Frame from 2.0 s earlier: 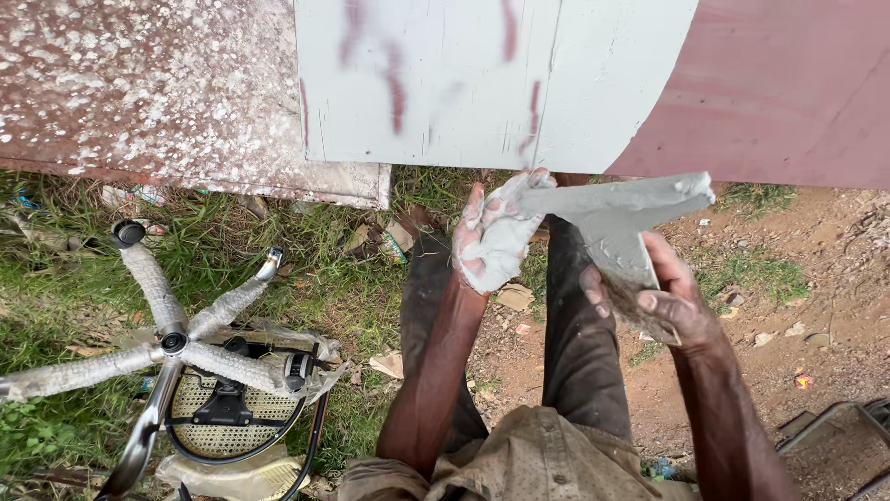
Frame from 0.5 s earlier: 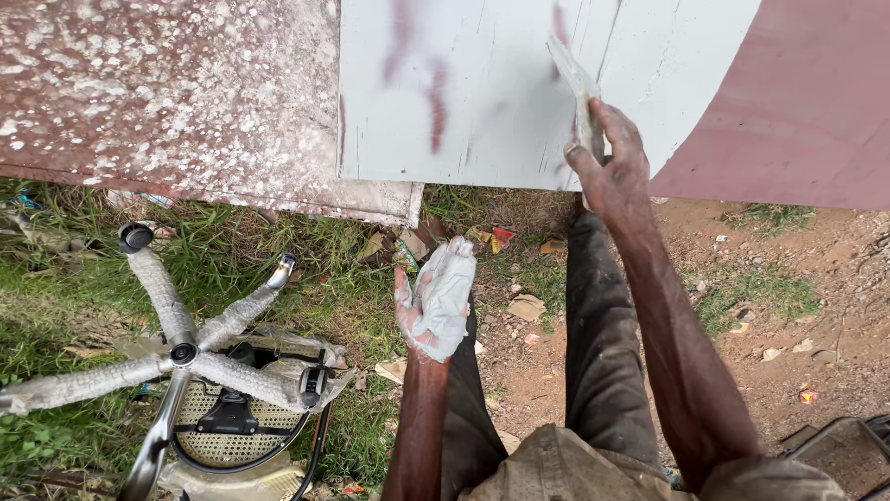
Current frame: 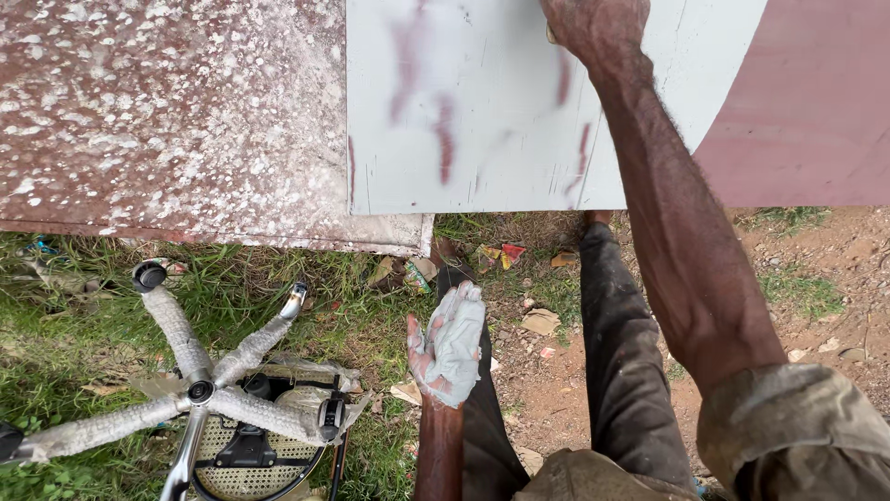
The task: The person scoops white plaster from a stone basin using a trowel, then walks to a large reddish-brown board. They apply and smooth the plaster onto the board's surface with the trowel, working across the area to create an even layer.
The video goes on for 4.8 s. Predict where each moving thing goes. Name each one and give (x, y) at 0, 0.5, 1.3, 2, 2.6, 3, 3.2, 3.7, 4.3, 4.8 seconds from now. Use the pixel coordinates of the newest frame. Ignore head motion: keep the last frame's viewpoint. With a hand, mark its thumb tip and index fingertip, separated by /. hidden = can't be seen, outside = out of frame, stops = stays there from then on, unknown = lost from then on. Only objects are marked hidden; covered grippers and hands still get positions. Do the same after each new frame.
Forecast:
wide T-shaped plastering trowel: hidden hidden (675, 295) (759, 217) (848, 173) (780, 125) (761, 112) (720, 83) (625, 238) (657, 272)
left hand: (409, 316)/(455, 289) (407, 322)/(454, 295) (491, 256)/(560, 236) (692, 162)/(731, 148) (589, 188)/(610, 176) (581, 267)/(602, 255) (594, 271)/(616, 261) (596, 261)/(616, 251) (539, 286)/(550, 275) (578, 215)/(625, 209)
right hand: (545, 2)/outside (534, 52)/outside (679, 371)/(648, 300) (791, 274)/(740, 215) (888, 234)/(809, 188) unknown

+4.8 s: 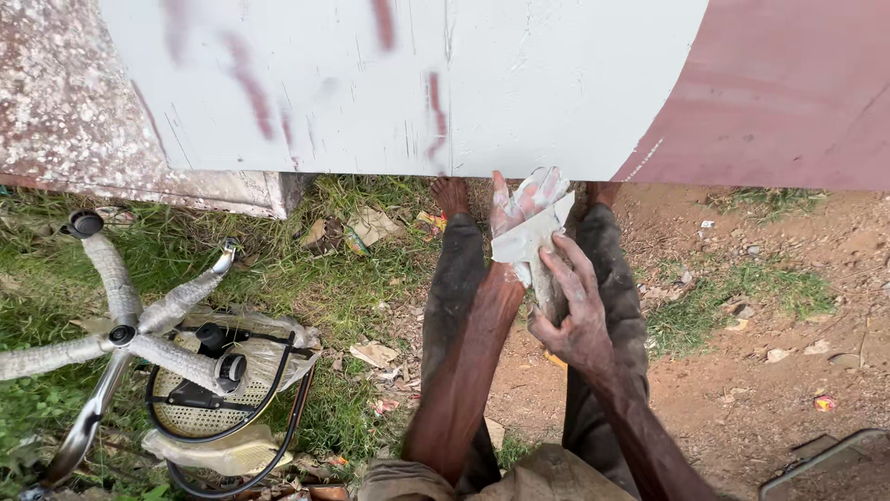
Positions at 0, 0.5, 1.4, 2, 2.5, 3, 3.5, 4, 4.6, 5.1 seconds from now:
wide T-shaped plastering trowel: (538, 250) (576, 148) outside (522, 88) (553, 239) (515, 251) (499, 242) outside (508, 43) (526, 144)
left hand: (494, 182)/(543, 177) (411, 155)/(466, 127) (427, 245)/(468, 231) (407, 264)/(449, 248) (436, 214)/(466, 200) (435, 163)/(496, 131) (392, 104)/(494, 88) (344, 208)/(402, 188) (350, 239)/(400, 225) (348, 166)/(406, 147)
right hand: (537, 315)/(546, 256) (572, 191)/(586, 141) outside (513, 142)/(535, 92) (575, 289)/(562, 239) (546, 314)/(532, 252) (535, 297)/(524, 236) outside outside (526, 206)/(531, 137)

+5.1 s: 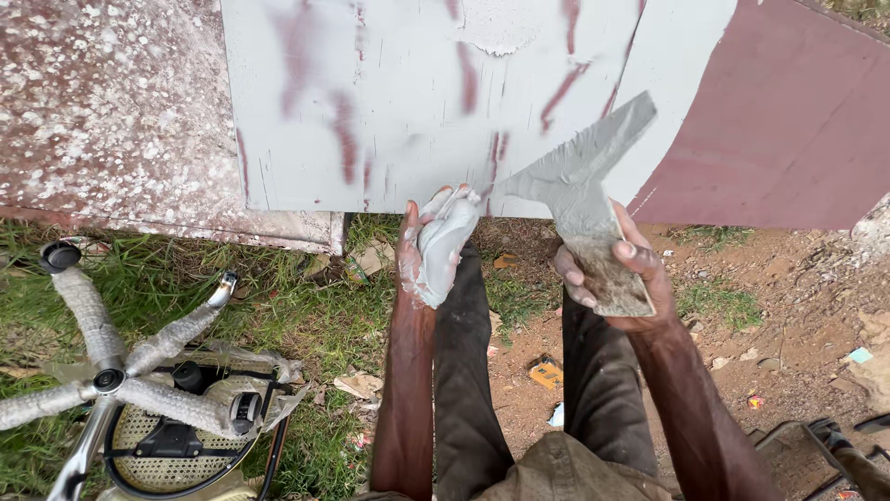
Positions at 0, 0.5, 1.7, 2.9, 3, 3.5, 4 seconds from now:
wide T-shaped plastering trowel: (584, 198) (542, 260) hidden (627, 273) (670, 257) (720, 348) (782, 350)
left hand: (405, 207)/(452, 191) (430, 205)/(481, 165) (389, 274)/(433, 251) (506, 230)/(568, 185) (536, 223)/(594, 192) (721, 235)/(733, 208) (770, 181)/(882, 231)
right hand: (591, 248)/(580, 191) (556, 322)/(552, 260) unknown

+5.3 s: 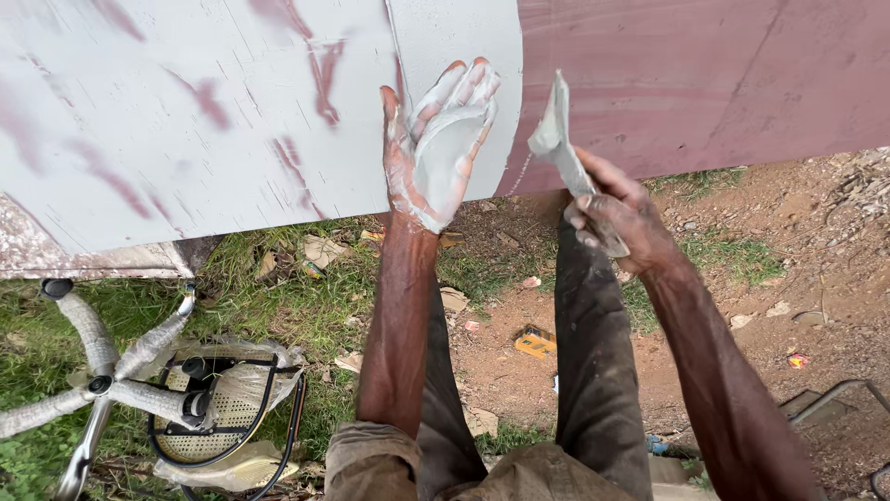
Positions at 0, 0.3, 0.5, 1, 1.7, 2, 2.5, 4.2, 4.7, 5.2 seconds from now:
wide T-shaped plastering trowel: (565, 150) (572, 15) (561, 56) (541, 127) (521, 200) (502, 222) (533, 256) (658, 79) (622, 124) (599, 152)
left hand: (380, 94)/(464, 71) (416, 202)/(461, 190) (431, 242)/(473, 232) (433, 242)/(475, 231) (395, 249)/(439, 234) (384, 224)/(433, 207) (487, 171)/(559, 138) (443, 160)/(478, 148) (474, 240)/(503, 234) (481, 236)/(510, 230)
right hand: (574, 196)/(565, 136) (561, 36)/outside (565, 24)/(571, 43) unknown

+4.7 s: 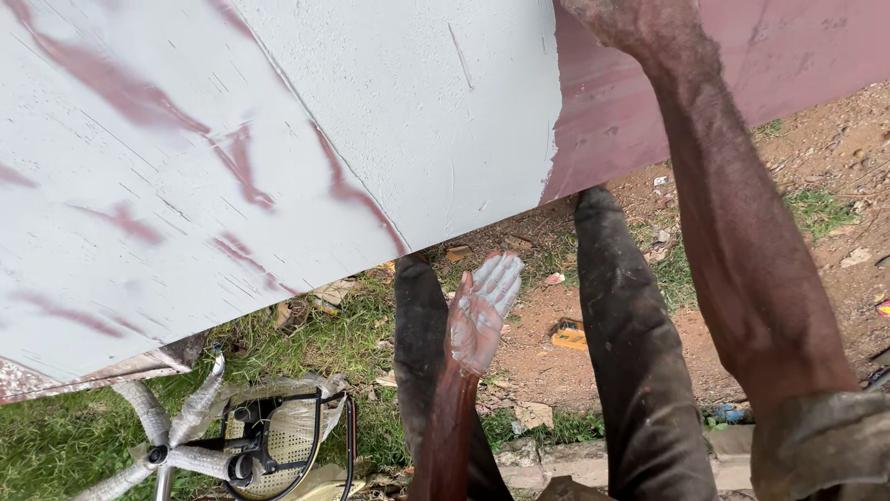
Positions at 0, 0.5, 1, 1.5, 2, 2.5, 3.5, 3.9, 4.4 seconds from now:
wide T-shaped plastering trowel: (602, 120) (588, 146) (579, 163) (536, 261) (519, 286) (400, 19) (469, 183) (488, 228) (646, 308)
left hand: (463, 274)/(496, 257) (469, 271)/(503, 252) (451, 290)/(480, 272) (460, 240)/(485, 234) (364, 248)/(419, 199) (388, 297)/(426, 265) (400, 310)/(437, 281) (394, 329)/(429, 300) (464, 249)/(529, 218)

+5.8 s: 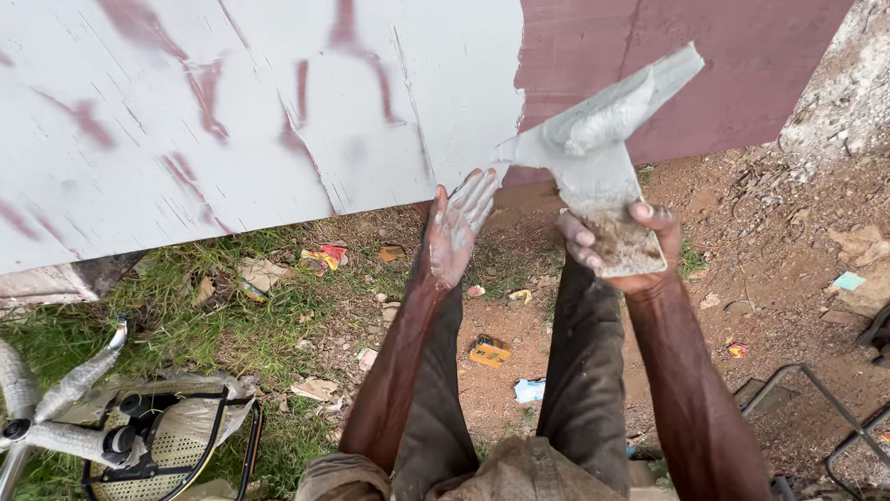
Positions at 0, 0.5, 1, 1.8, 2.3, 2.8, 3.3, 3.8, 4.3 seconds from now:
wide T-shaped plastering trowel: (598, 160) hidden hidden (524, 209) (525, 226) (551, 226) (490, 56) (434, 16) (444, 27)
left hand: (440, 194)/(482, 177) (484, 241)/(512, 229) (486, 237)/(513, 227) (440, 252)/(459, 241) (481, 186)/(520, 176) (420, 170)/(471, 141) (428, 253)/(461, 235) (417, 264)/(447, 246) (415, 267)/(444, 250)
right hand: (633, 204)/(576, 183) (556, 54)/(564, 22) (555, 67)/(574, 23) (507, 244)/(526, 207) (530, 278)/(533, 225) (557, 268)/(555, 225) (483, 108)/(507, 55) (422, 29)/(442, 2) (426, 28)/(440, 34)

